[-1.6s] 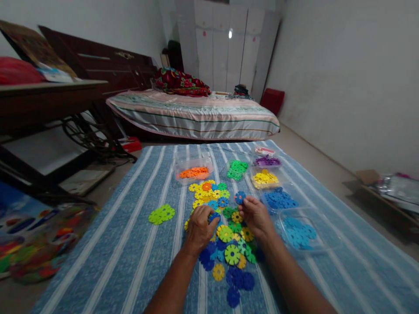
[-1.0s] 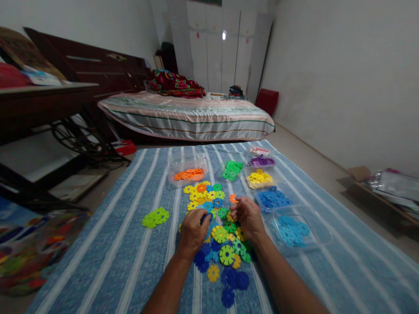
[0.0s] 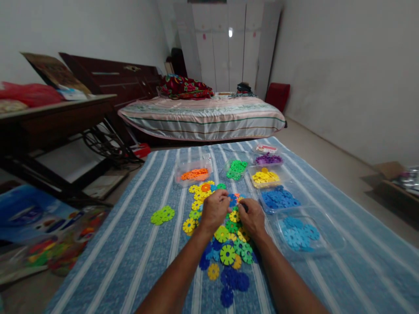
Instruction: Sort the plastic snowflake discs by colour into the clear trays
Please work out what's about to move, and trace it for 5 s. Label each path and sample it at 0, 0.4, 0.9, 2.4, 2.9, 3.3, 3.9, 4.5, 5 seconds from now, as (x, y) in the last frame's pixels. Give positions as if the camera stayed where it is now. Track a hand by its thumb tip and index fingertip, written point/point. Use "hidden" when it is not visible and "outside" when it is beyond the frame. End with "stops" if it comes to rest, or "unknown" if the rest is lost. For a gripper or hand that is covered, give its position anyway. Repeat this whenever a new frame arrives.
blue snowflake disc: (232, 200) (290, 203) hidden hidden hidden hidden hidden hidden hidden
left hand: (230, 198)/(231, 197) (243, 195)/(246, 194) (223, 205)/(219, 203) (219, 203)/(221, 199) (226, 214)/(226, 210) (220, 208)/(218, 205) (231, 206)/(225, 199) (224, 207)/(223, 202) (213, 200)/(218, 201)

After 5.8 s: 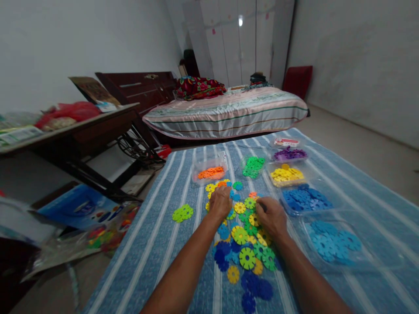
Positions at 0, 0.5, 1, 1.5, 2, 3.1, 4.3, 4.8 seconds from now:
large light blue snowflake disc: hidden (228, 211) (228, 211) (245, 193) (374, 247) stops
large light blue snowflake disc: hidden hidden hidden hidden (229, 207) (228, 209) (353, 248) (353, 248)
left hand: (228, 199)/(232, 193) (229, 197)/(229, 199) (226, 190)/(228, 194) (241, 191)/(242, 193) (279, 201)/(284, 203) (228, 215)/(227, 204) (275, 206)/(279, 207) (223, 189)/(223, 186)

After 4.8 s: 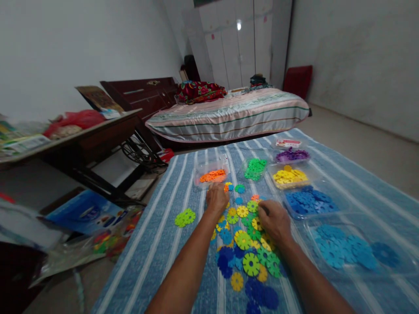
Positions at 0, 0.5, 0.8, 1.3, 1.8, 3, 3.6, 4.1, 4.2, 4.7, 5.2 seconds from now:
orange snowflake disc: (255, 198) (255, 198) (255, 198) (255, 198) (255, 196) hidden (248, 193) (213, 173) hidden hidden hidden
left hand: (225, 192)/(225, 189) (226, 191)/(225, 191) (222, 187)/(224, 191) (216, 176)/(217, 174) (254, 199)/(253, 199) (253, 202)/(253, 200) (247, 195)/(247, 193) (208, 174)/(209, 173) (205, 177)/(206, 178) (210, 208)/(211, 211) (210, 223)/(212, 225)

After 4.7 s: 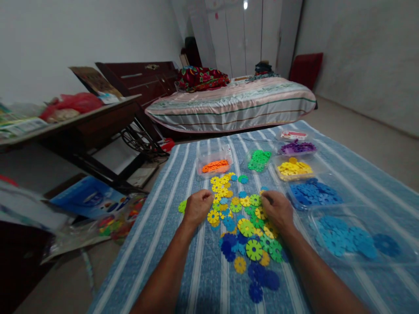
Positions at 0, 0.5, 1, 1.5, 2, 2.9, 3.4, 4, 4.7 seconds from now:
yellow snowflake disc: hidden hidden hidden hidden hidden hidden hidden (271, 226) (255, 215)
left hand: (212, 197)/(213, 199) (212, 211)/(214, 213) (213, 211)/(215, 213) (211, 210)/(215, 213) (210, 211)/(215, 212) (213, 212)/(215, 207) (211, 209)/(214, 204) (210, 210)/(213, 204) (210, 210)/(209, 202)
right hand: (264, 197)/(260, 197) (264, 198)/(262, 198) (264, 196)/(263, 198) (262, 203)/(264, 202) (271, 215)/(270, 214) (273, 214)/(271, 213) (274, 213)/(271, 213) (274, 212)/(271, 213) (254, 217)/(250, 213)

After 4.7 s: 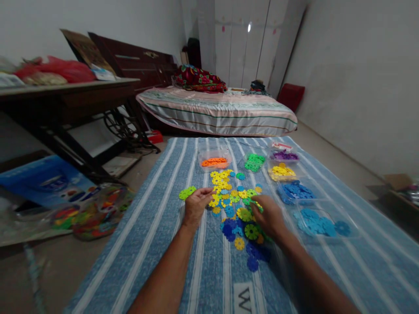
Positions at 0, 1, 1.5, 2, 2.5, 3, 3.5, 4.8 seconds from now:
yellow snowflake disc: (253, 203) (276, 166) hidden hidden hidden hidden hidden hidden
yellow snowflake disc: (260, 201) (260, 201) (261, 201) (259, 202) (282, 165) hidden hidden hidden
left hand: (215, 197)/(212, 191) (217, 195)/(216, 195) stops
right hand: (252, 204)/(248, 202) (277, 169)/(276, 169) (259, 203)/(264, 203) (261, 202)/(262, 201) (285, 163)/(284, 163) (268, 219)/(269, 214) (268, 216)/(272, 222) (246, 223)/(246, 217)

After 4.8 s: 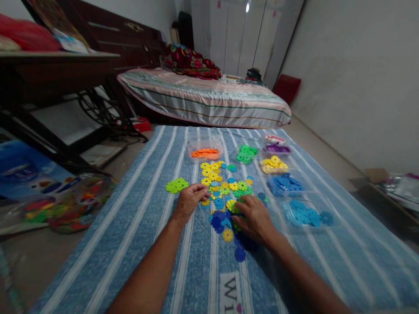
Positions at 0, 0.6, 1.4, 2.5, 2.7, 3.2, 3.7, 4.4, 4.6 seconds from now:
large lime green snowflake disc: (233, 206) (243, 202) hidden hidden hidden hidden hidden hidden hidden
large lime green snowflake disc: (238, 224) (238, 224) (238, 224) (238, 224) (241, 219) (242, 213) hidden hidden hidden
right hand: (234, 216)/(235, 210) (243, 206)/(243, 209) (243, 195)/(243, 201) (244, 209)/(244, 211) (245, 210)/(244, 211) (248, 209)/(246, 207) (228, 232)/(225, 226) (239, 215)/(237, 211) (248, 207)/(247, 203)

